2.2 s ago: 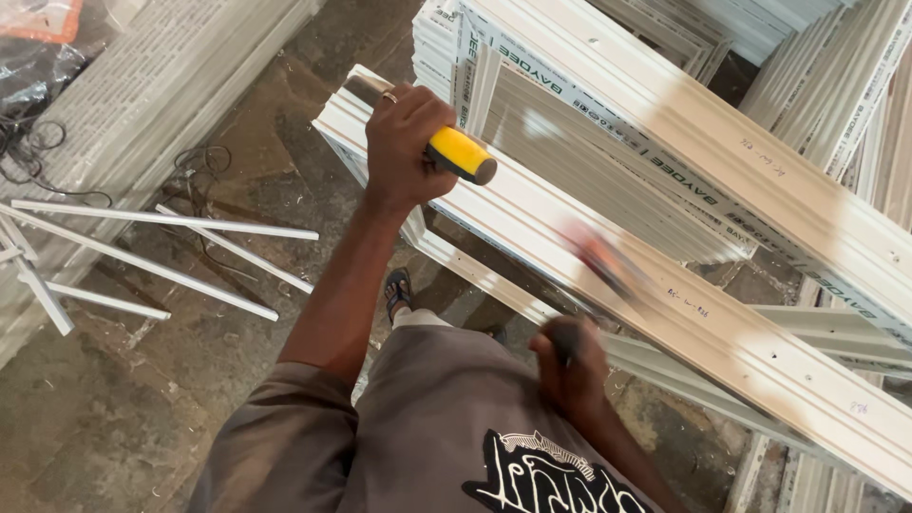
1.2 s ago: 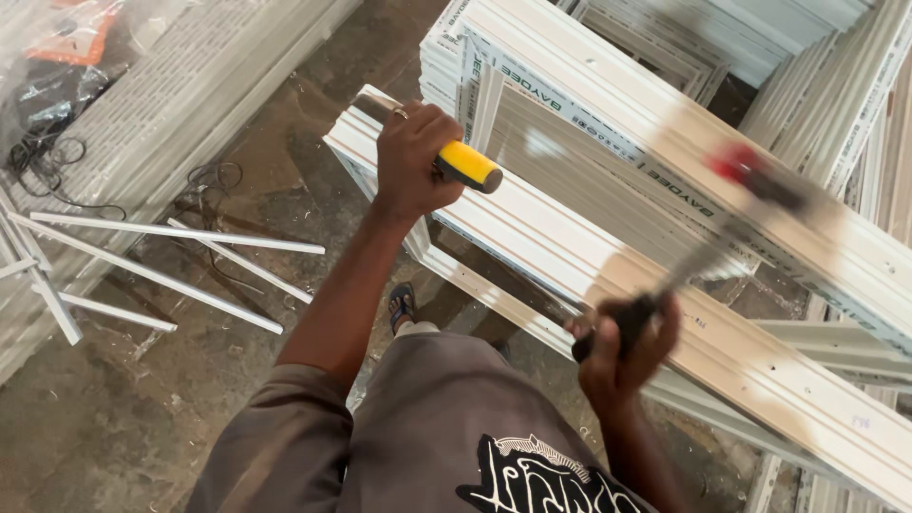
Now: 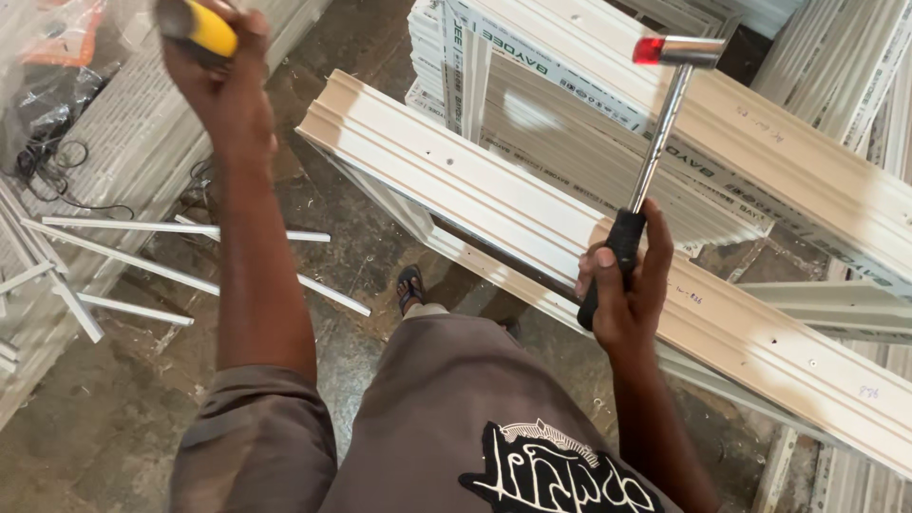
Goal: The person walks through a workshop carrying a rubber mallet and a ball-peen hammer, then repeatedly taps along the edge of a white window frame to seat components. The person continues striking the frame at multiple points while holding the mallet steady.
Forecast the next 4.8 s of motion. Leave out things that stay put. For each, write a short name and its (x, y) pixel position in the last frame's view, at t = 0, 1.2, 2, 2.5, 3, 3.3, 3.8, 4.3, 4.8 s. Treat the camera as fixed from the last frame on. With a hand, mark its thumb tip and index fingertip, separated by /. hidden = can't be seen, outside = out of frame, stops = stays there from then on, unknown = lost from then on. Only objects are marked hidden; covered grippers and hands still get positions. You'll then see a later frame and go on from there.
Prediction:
chisel with yellow and black handle: (214, 36) (254, 21) (252, 14) (296, 14) (340, 46) (272, 13) outside outside (329, 35)
red-tipped mallet with black grip: (648, 168) (623, 164) (612, 164) (516, 156) (442, 106) (482, 115) (524, 114) (516, 116) (514, 118)
left hand: (254, 17)/(220, 20) (303, 25)/outside (296, 22)/outside (344, 21)/outside (365, 47)/outside (315, 22)/outside (320, 6)/outside (335, 19)/outside (373, 55)/(342, 16)
right hand: (605, 253)/(653, 204) (584, 250)/(629, 199) (576, 250)/(617, 202) (539, 249)/(557, 183) (502, 207)/(501, 124) (499, 214)/(522, 142) (518, 184)/(540, 124) (509, 186)/(531, 126) (508, 187)/(531, 126)

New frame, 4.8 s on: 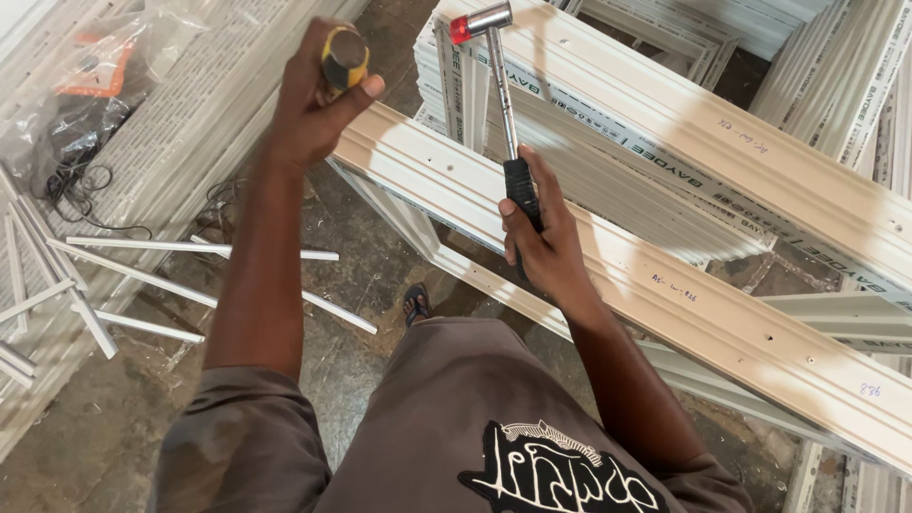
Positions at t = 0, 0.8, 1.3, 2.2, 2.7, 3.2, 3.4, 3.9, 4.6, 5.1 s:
chisel with yellow and black handle: (342, 68) (326, 41) (332, 42) (375, 67) (269, 89) (302, 104) (299, 116) (402, 155) (684, 263) (826, 382)
red-tipped mallet with black grip: (510, 140) (519, 136) (517, 134) (434, 157) (531, 152) (541, 160) (540, 175) (543, 122) (582, 487) outside
white window frame: (630, 281) (630, 281) (630, 281) (630, 281) (615, 288) (613, 258) (638, 288) (630, 284) (693, 358) (693, 358)
left hand: (382, 85)/(354, 51) (363, 47)/(335, 14) (370, 57)/(345, 20) (398, 84)/(375, 44) (303, 94)/(289, 83) (327, 127)/(325, 113) (316, 144)/(316, 129) (400, 82)/(405, 57) (671, 294)/(719, 286) (807, 434)/(865, 418)
right hand: (505, 203)/(526, 147) (514, 201)/(535, 141) (515, 199)/(534, 141) (490, 228)/(484, 171) (525, 224)/(548, 175) (534, 236)/(560, 186) (528, 247)/(558, 200) (501, 215)/(555, 179) (535, 464)/(558, 479) (528, 490)/(543, 510)

